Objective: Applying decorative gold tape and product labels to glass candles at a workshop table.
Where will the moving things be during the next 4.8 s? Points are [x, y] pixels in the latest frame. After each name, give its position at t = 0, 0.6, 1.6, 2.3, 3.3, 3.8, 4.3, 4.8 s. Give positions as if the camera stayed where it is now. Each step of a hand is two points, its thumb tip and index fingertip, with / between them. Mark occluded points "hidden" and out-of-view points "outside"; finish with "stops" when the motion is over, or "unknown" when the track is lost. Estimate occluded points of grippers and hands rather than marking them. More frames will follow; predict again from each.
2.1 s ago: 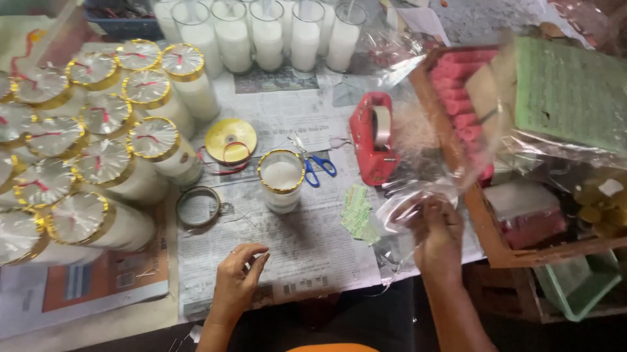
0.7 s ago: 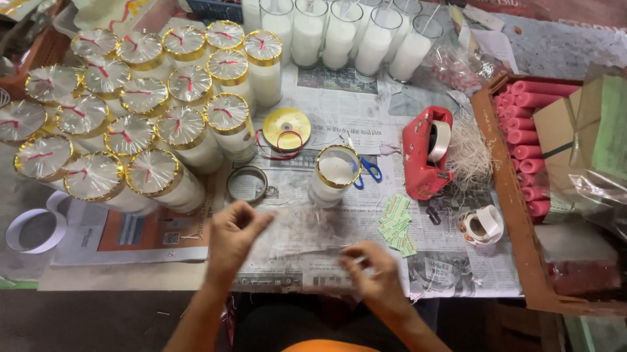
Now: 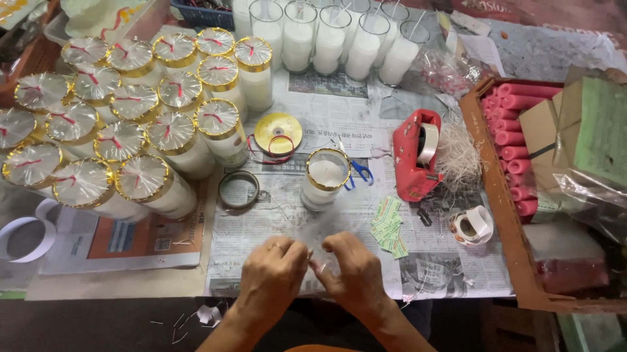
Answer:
gold-rimmed white glass candle: [324, 179] [324, 179] [324, 179] [318, 179] [337, 199] [335, 171] [332, 188] [332, 188]
clear plastic wrapping bag: [313, 249] [311, 254] [301, 242] [281, 185] [311, 204] [309, 191] [320, 189] [320, 174]
left hand: [308, 250]/[301, 258] [305, 251]/[287, 257] [269, 235]/[270, 223] [245, 195]/[257, 169] [311, 212]/[308, 173] [303, 200]/[296, 184] [301, 180]/[300, 178] [295, 142]/[297, 140]
right hand: [312, 260]/[326, 250] [333, 258]/[329, 257] [329, 262]/[331, 250] [312, 191]/[310, 149] [340, 221]/[367, 185] [314, 183]/[334, 148] [345, 170]/[344, 161] [349, 157]/[344, 155]

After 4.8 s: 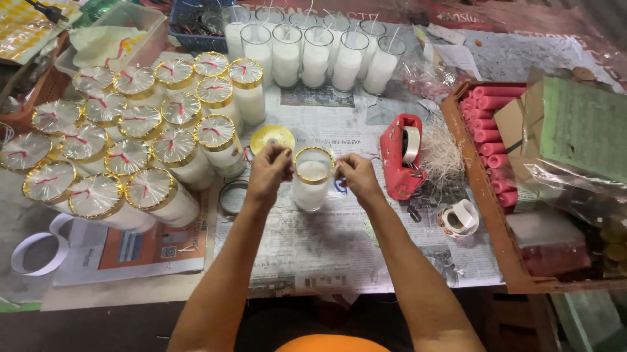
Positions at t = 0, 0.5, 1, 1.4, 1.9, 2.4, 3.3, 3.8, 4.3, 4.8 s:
gold-rimmed white glass candle: [312, 178] [312, 178] [312, 178] [312, 178] [329, 175] [323, 180] [321, 198] stops
clear plastic wrapping bag: [312, 182] [309, 175] [313, 160] [319, 185] [324, 165] [318, 174] [309, 205] [309, 200] [305, 196] [317, 197]
left hand: [287, 153]/[290, 151] [283, 152]/[286, 113] [279, 129]/[286, 125] [370, 172]/[335, 153] [325, 122]/[318, 130] [318, 118]/[317, 127] [270, 233]/[265, 221] [258, 174]/[255, 183] [241, 178]/[228, 177] [299, 190]/[297, 192]
right hand: [339, 164]/[335, 163] [346, 164]/[337, 134] [351, 149]/[354, 149] [386, 133]/[382, 131] [344, 211]/[354, 179] [349, 198]/[346, 194] [373, 197]/[375, 194] [377, 193]/[374, 189] [374, 191]/[370, 187] [370, 195]/[367, 186]

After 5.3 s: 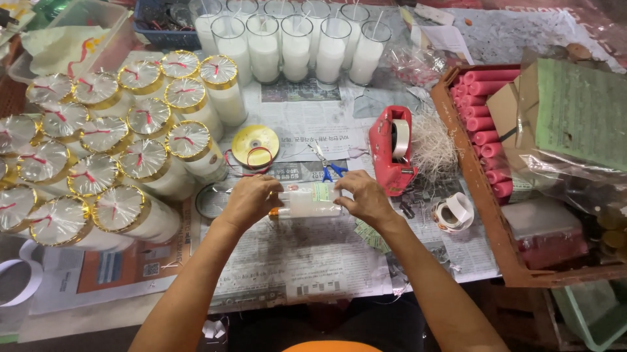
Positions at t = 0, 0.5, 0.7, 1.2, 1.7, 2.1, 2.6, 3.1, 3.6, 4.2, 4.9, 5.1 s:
gold-rimmed white glass candle: [307, 199] [307, 199] [307, 199] [308, 203] [309, 198] [307, 194] [308, 193] [306, 195] [309, 194] [309, 194] [296, 198] [292, 201]
clear plastic wrapping bag: [305, 199] [307, 203] [305, 204] [304, 203] [305, 200] [303, 195] [304, 195] [303, 196] [305, 196] [305, 195] [293, 198] [289, 201]
left hand: [280, 199]/[279, 196] [280, 202]/[274, 203] [281, 200]/[273, 201] [277, 198]/[291, 196] [282, 217]/[286, 190] [284, 217]/[286, 184] [284, 218]/[286, 183] [284, 218]/[287, 186] [283, 220]/[287, 184] [285, 219]/[285, 185] [281, 222]/[274, 185] [282, 222]/[274, 185]
right hand: [336, 201]/[337, 191] [340, 200]/[345, 199] [341, 197]/[343, 196] [352, 188]/[354, 193] [410, 170]/[414, 170] [418, 174]/[417, 175] [345, 186]/[343, 179] [323, 175]/[331, 164] [417, 157]/[420, 159] [412, 187]/[412, 190] [286, 196]/[288, 190] [283, 192]/[292, 177]

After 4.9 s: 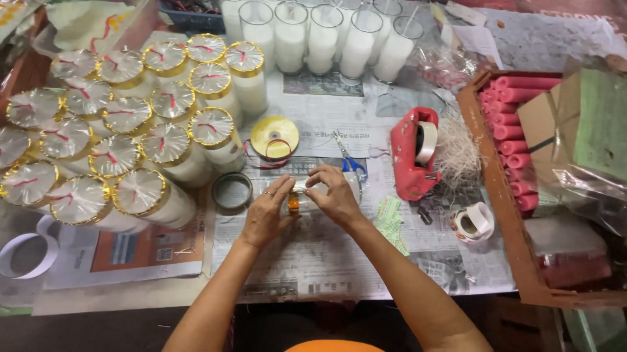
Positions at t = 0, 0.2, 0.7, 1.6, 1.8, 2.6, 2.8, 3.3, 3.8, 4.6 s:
gold-rimmed white glass candle: [315, 195] [311, 198] [324, 193] [330, 179] [329, 183] [326, 190] [329, 180] stops
clear plastic wrapping bag: [312, 195] [307, 198] [320, 193] [330, 182] [327, 186] [326, 191] [329, 182] stops
left hand: [297, 217]/[294, 180] [297, 217]/[294, 179] [321, 205]/[300, 185] [311, 162]/[313, 146] [333, 160]/[335, 143] [333, 180]/[334, 164] [331, 176]/[332, 164] [333, 175]/[331, 166] [333, 174]/[330, 169] [325, 176]/[330, 173]
right hand: [306, 192]/[308, 186] [302, 188]/[313, 173] [334, 197]/[330, 200] [319, 207]/[350, 164] [321, 194]/[338, 169] [335, 168]/[332, 169] [414, 148]/[414, 147] [439, 158]/[438, 159] [384, 188]/[383, 188] [329, 164]/[335, 147]

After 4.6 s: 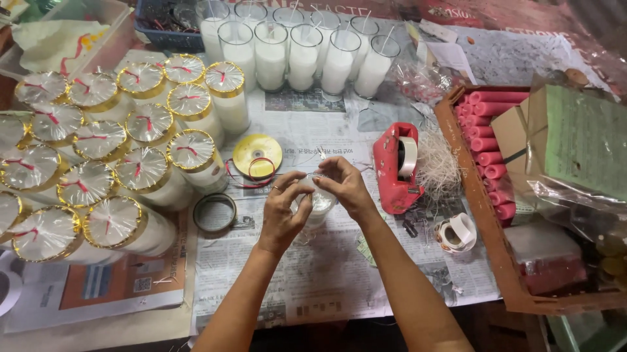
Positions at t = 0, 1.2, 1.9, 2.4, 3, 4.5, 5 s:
gold-rimmed white glass candle: [315, 201] [316, 205] [310, 206] [315, 202] [327, 193] [319, 197] [319, 197]
clear plastic wrapping bag: [315, 205] [316, 209] [308, 212] [308, 212] [326, 194] [323, 183] [323, 183]
thin white string: hidden hidden hidden hidden hidden [436, 146] [449, 135]
left hand: [309, 195]/[313, 192] [312, 197]/[314, 193] [289, 199]/[289, 173] [302, 236]/[309, 233] [343, 220]/[322, 176] [251, 213]/[241, 192] [218, 241]/[213, 227]
right hand: [313, 182]/[318, 165] [388, 212]/[383, 217] [310, 200]/[312, 187] [315, 167]/[306, 175] [321, 208]/[340, 160] [438, 142]/[434, 138] [452, 132]/[447, 129]

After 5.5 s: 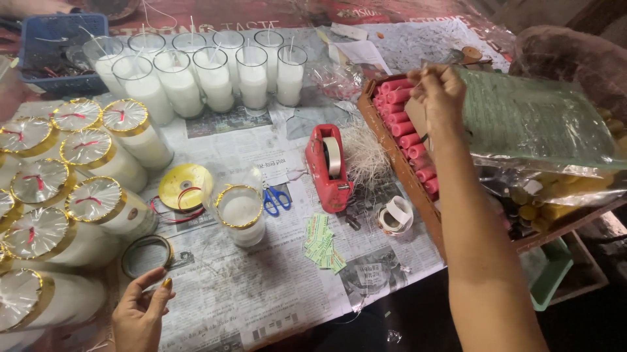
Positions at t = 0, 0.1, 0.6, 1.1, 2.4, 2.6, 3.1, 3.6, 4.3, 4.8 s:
clear plastic wrapping bag: [239, 206] [239, 206] [239, 206] [239, 206] [241, 215] [240, 213] [244, 211] [246, 214] [250, 212] [251, 213]
thin white string: [423, 93] [441, 84] [298, 218] [274, 230] [263, 191] [240, 196] [253, 191] [275, 206] [270, 189] [256, 193]
left hand: [168, 283]/[162, 271] [167, 285]/[161, 272] [308, 233]/[301, 217] [274, 223]/[276, 224] [254, 188]/[255, 182] [253, 216]/[232, 161] [257, 201]/[255, 200] [255, 207]/[254, 207] [256, 203]/[253, 204] [257, 200]/[252, 206]
right hand: [424, 77]/[421, 75] [447, 67]/[444, 67] [303, 220]/[301, 221] [309, 243]/[282, 269] [244, 203]/[252, 208] [237, 200]/[240, 201] [254, 193]/[254, 195] [252, 180]/[262, 203] [279, 179]/[279, 182] [258, 192]/[252, 189]

